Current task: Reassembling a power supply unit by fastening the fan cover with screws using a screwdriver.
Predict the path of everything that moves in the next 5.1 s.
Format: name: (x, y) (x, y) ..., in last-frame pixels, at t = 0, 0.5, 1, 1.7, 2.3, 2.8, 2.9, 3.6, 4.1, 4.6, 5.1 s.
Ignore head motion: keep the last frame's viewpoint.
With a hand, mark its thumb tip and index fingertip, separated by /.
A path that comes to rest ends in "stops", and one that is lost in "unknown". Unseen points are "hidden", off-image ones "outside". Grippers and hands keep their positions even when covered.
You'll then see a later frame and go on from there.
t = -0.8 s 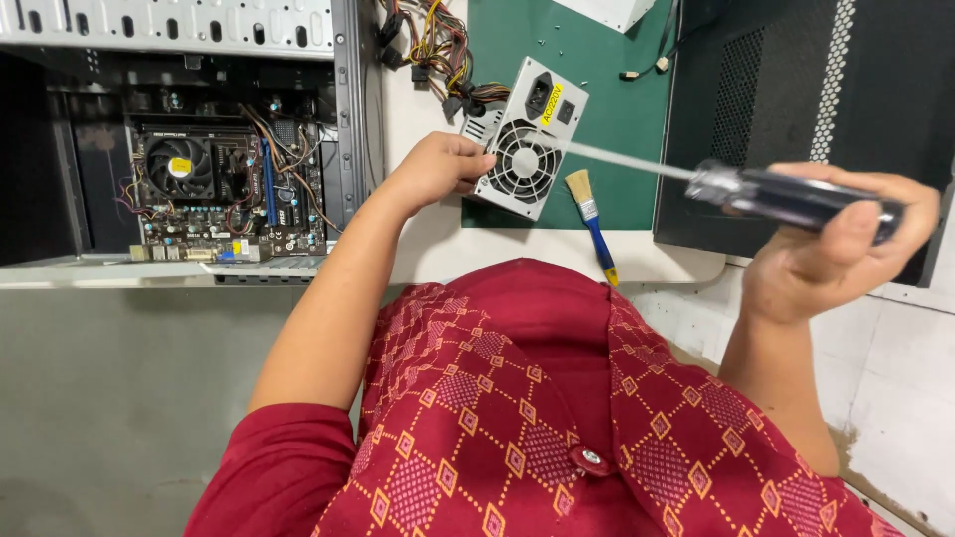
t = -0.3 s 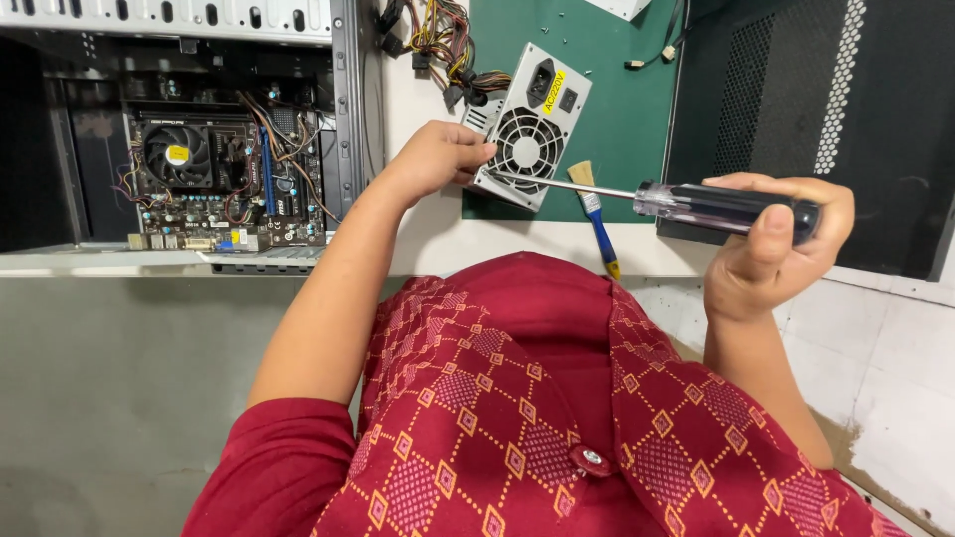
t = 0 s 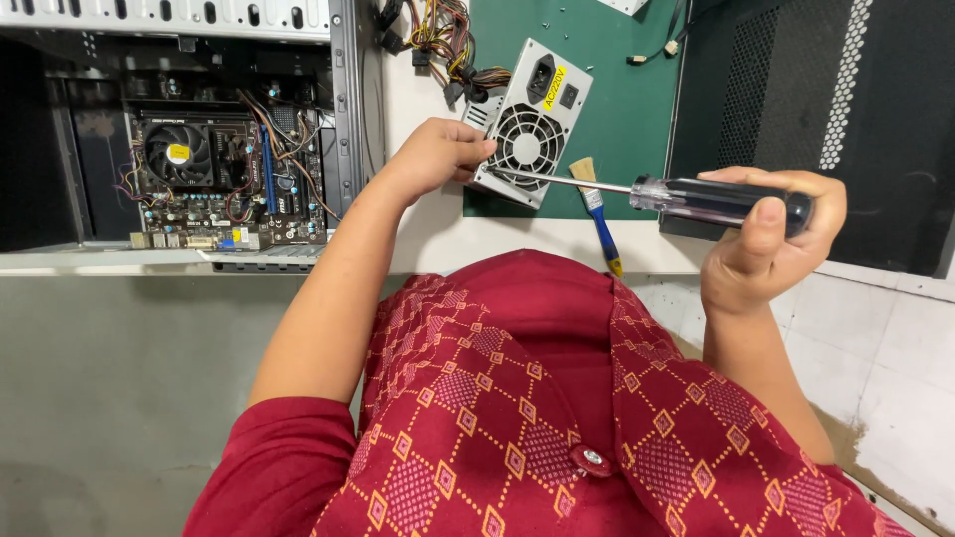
screwdriver with clear and black handle: (667, 195) (662, 195) (629, 169) (575, 174) (584, 138) (579, 162) (578, 140) (581, 148) (582, 140) (577, 154) (578, 139)
right hand: (773, 199)/(771, 184) (767, 202)/(766, 187) (697, 192)/(694, 176) (600, 203)/(634, 189) (605, 134)/(664, 66) (603, 185)/(643, 135) (595, 155)/(648, 57) (591, 161)/(650, 97) (587, 149)/(645, 79) (590, 169)/(616, 111) (571, 170)/(621, 87)

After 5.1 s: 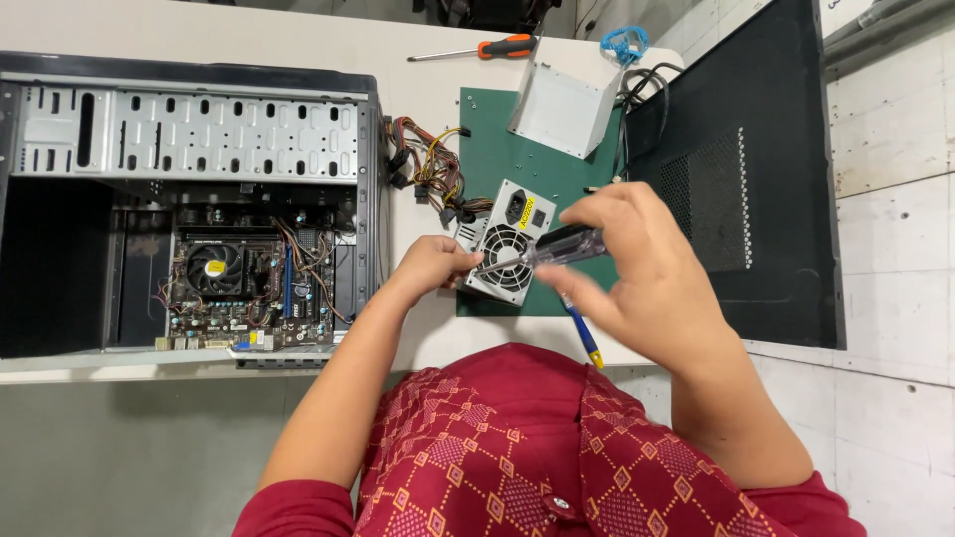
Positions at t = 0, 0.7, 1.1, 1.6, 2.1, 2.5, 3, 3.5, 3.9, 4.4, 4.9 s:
screwdriver with clear and black handle: (546, 251) (550, 246) (552, 256) (546, 257) (550, 262) (561, 258) (564, 254) (555, 261) (566, 255) (571, 250) (567, 264)
right hand: (543, 272)/(571, 218) (554, 253)/(585, 196) (560, 259)/(595, 201) (555, 263)/(585, 222) (567, 268)/(580, 235) (561, 268)/(598, 211) (577, 248)/(604, 203) (553, 274)/(610, 204) (576, 243)/(606, 211) (568, 258)/(623, 211) (575, 266)/(641, 215)

